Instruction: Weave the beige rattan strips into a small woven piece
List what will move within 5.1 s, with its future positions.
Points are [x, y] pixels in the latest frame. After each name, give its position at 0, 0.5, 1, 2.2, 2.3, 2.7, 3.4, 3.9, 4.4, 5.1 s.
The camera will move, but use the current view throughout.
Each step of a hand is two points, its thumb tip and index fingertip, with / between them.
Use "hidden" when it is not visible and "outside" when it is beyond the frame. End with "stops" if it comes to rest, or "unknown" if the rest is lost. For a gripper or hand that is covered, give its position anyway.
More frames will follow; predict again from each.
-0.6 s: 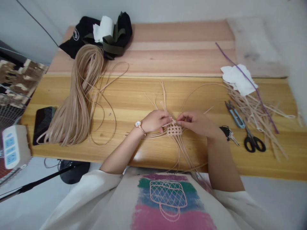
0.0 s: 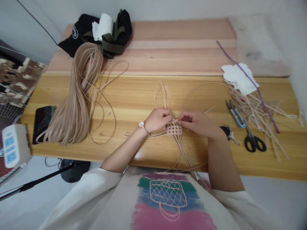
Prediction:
small woven rattan piece: [174, 129] [176, 128] [176, 129] [178, 130] [178, 130] [180, 130] [182, 131] [184, 132] stops
left hand: [170, 117]/[169, 124] [172, 117]/[170, 124] [173, 115]/[171, 122] [175, 117]/[174, 124] [176, 117]/[174, 124] [176, 118]/[175, 124] [180, 118]/[177, 124] [183, 120]/[182, 124] [180, 127]/[183, 122] [184, 118]/[182, 120]
right hand: [177, 123]/[179, 125] [180, 121]/[179, 122] [180, 121]/[180, 122] [186, 121]/[179, 125] [186, 122]/[179, 125] [184, 122]/[180, 123] [187, 122]/[183, 122] [184, 124]/[185, 125] stops

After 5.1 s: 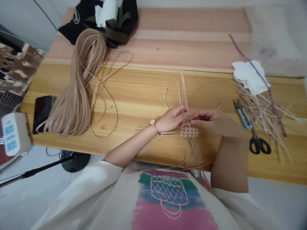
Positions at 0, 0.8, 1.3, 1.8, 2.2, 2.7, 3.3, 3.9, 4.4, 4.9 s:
small woven rattan piece: [189, 131] [192, 132] [190, 129] [193, 130] [193, 129] [196, 132] [196, 132] [171, 122] [172, 125] [174, 126]
long beige rattan strip: [219, 80] [220, 80] [219, 80] [218, 77] [216, 77] [218, 79] [217, 79] [213, 78] [209, 80] [209, 80]
left hand: [189, 115]/[187, 117] [192, 110]/[188, 113] [187, 109]/[184, 111] [188, 111]/[185, 114] [189, 111]/[185, 114] [192, 112]/[186, 115] [192, 111]/[186, 114] [175, 102]/[171, 104] [171, 101]/[168, 105] [177, 110]/[173, 107]
right hand: [190, 123]/[189, 124] [193, 122]/[193, 125] [193, 122]/[193, 123] [199, 123]/[192, 124] [195, 123]/[197, 125] [201, 124]/[196, 125] [199, 124]/[195, 125] [169, 112]/[173, 117] [169, 116]/[174, 119] [177, 117]/[178, 114]

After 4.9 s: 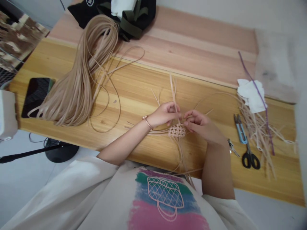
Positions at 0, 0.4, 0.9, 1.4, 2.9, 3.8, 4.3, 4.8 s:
small woven rattan piece: [177, 131] [180, 132] [184, 131] [183, 129] [182, 132] [179, 130] [181, 130] [181, 125]
left hand: [182, 115]/[178, 112] [186, 125]/[185, 116] [189, 125]/[187, 116] [186, 123]/[191, 115] [188, 119]/[185, 116] [184, 118]/[181, 112] [184, 124]/[185, 112] [182, 116]/[180, 102]
right hand: [182, 123]/[182, 120] [186, 122]/[187, 117] [195, 117]/[197, 113] [196, 112]/[196, 110] [183, 123]/[183, 124] [184, 120]/[183, 118] [185, 118]/[185, 115] [188, 116]/[189, 114]

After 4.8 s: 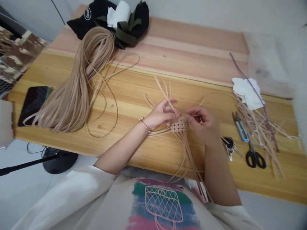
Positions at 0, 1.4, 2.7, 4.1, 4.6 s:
small woven rattan piece: [179, 126] [177, 114] [185, 123] [181, 134] [178, 132]
left hand: [179, 116]/[177, 103] [179, 107]/[170, 118] [189, 120]/[185, 118] [180, 127]/[180, 128] [179, 124]/[180, 125]
right hand: [186, 116]/[186, 113] [195, 109]/[191, 108] [189, 116]/[183, 118] [184, 126]/[190, 127] [176, 124]/[177, 124]

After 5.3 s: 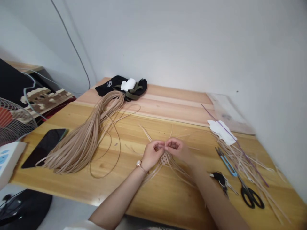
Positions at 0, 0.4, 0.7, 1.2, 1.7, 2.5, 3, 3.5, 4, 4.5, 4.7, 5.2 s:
small woven rattan piece: [166, 158] [166, 159] [166, 160] [167, 160] [165, 159] [165, 154] [164, 154] [165, 154] [164, 153] [164, 153] [164, 151] [163, 139]
long beige rattan strip: hidden hidden hidden hidden hidden [203, 147] [227, 128] [263, 98] [237, 121] [261, 107] [266, 108] [270, 116]
left hand: [165, 149]/[165, 145] [165, 150]/[166, 147] [166, 150]/[166, 148] [168, 153]/[167, 150] [167, 153]/[167, 150] [166, 147]/[162, 143] [166, 147]/[163, 144] [165, 147]/[163, 144] [166, 147]/[163, 144] [165, 147]/[163, 144] [165, 145]/[162, 143] [164, 133]/[161, 130]
right hand: [164, 148]/[166, 147] [164, 149]/[166, 148] [164, 149]/[166, 148] [164, 149]/[165, 148] [166, 157]/[168, 157] [193, 151]/[190, 153] unknown

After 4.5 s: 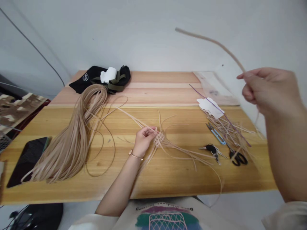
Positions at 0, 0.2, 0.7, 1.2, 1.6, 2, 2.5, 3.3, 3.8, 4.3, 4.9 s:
small woven rattan piece: [159, 139] [158, 137] [156, 126] stops
long beige rattan strip: [246, 74] [249, 76] [254, 82] [275, 86] [183, 143] [208, 107] [205, 111] [198, 114] [192, 108] stops
purple strip: [218, 109] [218, 109] [218, 109] [218, 109] [218, 109] [218, 109] [218, 109] [186, 116] [186, 123] [186, 124] [191, 135]
left hand: [159, 133]/[156, 130] [159, 131]/[155, 130] [156, 120]/[153, 117] [149, 124]/[147, 121] [169, 123]/[178, 132] [156, 132]/[153, 139] [164, 122]/[168, 120] [187, 143]/[187, 148] [189, 151]/[185, 155] [192, 154]/[189, 158] [203, 166]/[194, 171]
right hand: [243, 76]/[234, 80] [249, 80]/[241, 81] [249, 84]/[249, 85] [271, 87]/[264, 91] [187, 146]/[179, 144] unknown

